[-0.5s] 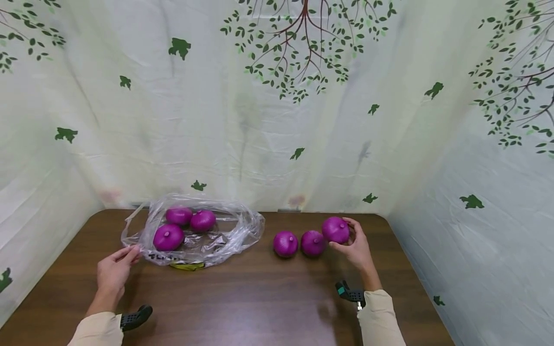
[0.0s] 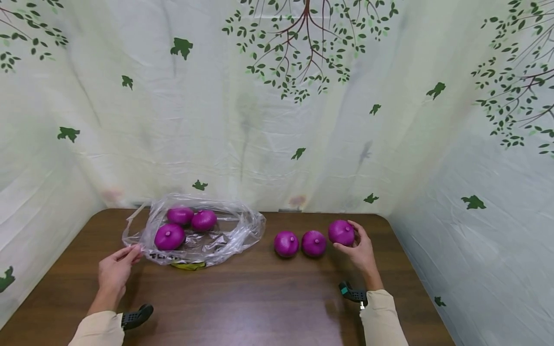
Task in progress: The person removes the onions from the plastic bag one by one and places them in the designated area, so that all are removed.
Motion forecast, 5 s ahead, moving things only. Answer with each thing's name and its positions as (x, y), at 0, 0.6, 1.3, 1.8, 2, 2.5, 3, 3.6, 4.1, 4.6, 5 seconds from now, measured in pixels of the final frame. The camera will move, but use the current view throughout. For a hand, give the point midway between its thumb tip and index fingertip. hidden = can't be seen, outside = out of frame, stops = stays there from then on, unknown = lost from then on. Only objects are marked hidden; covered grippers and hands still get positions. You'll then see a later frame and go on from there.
right hand: (334, 232) (337, 239) (332, 242) (331, 242) (331, 242) (332, 242) (339, 241) (335, 230) (325, 225) (304, 222) (286, 219)

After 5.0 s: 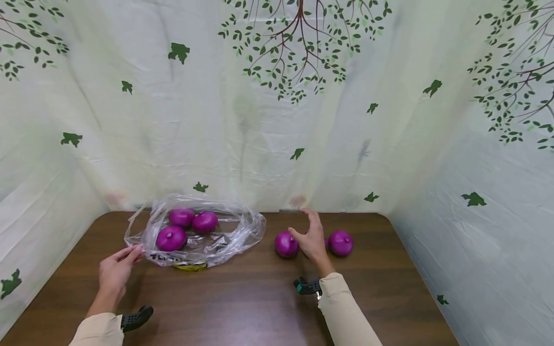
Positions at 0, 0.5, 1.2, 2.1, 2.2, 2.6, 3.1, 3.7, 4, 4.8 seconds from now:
left hand: (135, 244) (137, 245) (136, 245) (138, 246) (137, 246) (137, 246) (136, 246) (131, 247) (132, 247) (126, 252)
right hand: (285, 219) (264, 219) (246, 221) (227, 225) (224, 226) (211, 229) (191, 231) (187, 230) (178, 233) (165, 235)

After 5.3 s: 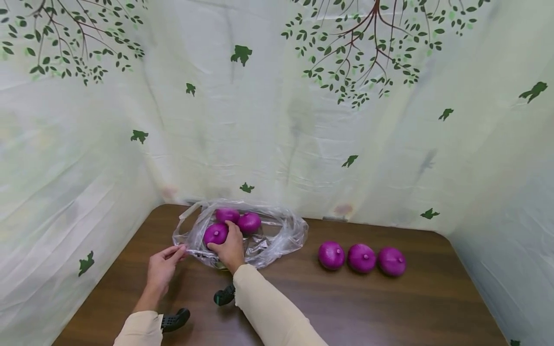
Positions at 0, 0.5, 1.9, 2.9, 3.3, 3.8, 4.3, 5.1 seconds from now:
purple onion: (216, 235) (215, 236) (223, 236) (256, 251) (275, 261) (292, 277) (310, 279) (322, 283)
right hand: (210, 232) (209, 235) (214, 235) (247, 249) (266, 259) (282, 274) (301, 277) (314, 280)

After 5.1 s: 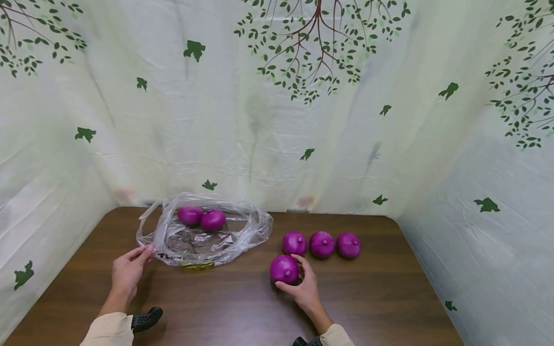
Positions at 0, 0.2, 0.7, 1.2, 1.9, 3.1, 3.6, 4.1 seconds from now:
right hand: (276, 268) (277, 269) (279, 267) (281, 266) (281, 265) (279, 244) (259, 233) (238, 227)

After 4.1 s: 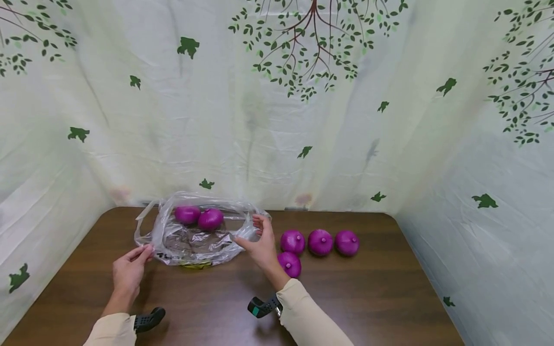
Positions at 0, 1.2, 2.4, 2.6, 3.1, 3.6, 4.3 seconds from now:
purple onion: (210, 219) (210, 219) (208, 219) (209, 220) (210, 221) (214, 222) (224, 230)
right hand: (236, 226) (207, 215) (200, 220) (201, 220) (201, 223) (207, 224) (215, 231)

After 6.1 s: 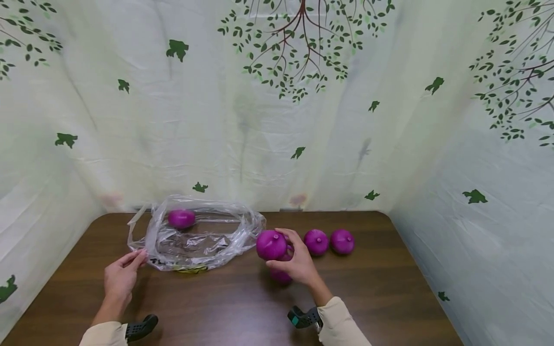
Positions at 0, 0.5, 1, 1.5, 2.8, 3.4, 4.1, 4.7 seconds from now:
purple onion: (271, 245) (290, 247) (306, 251) (313, 259) (313, 268) stops
right hand: (263, 245) (283, 248) (298, 252) (304, 261) (305, 269) (304, 269) (304, 267) (314, 263)

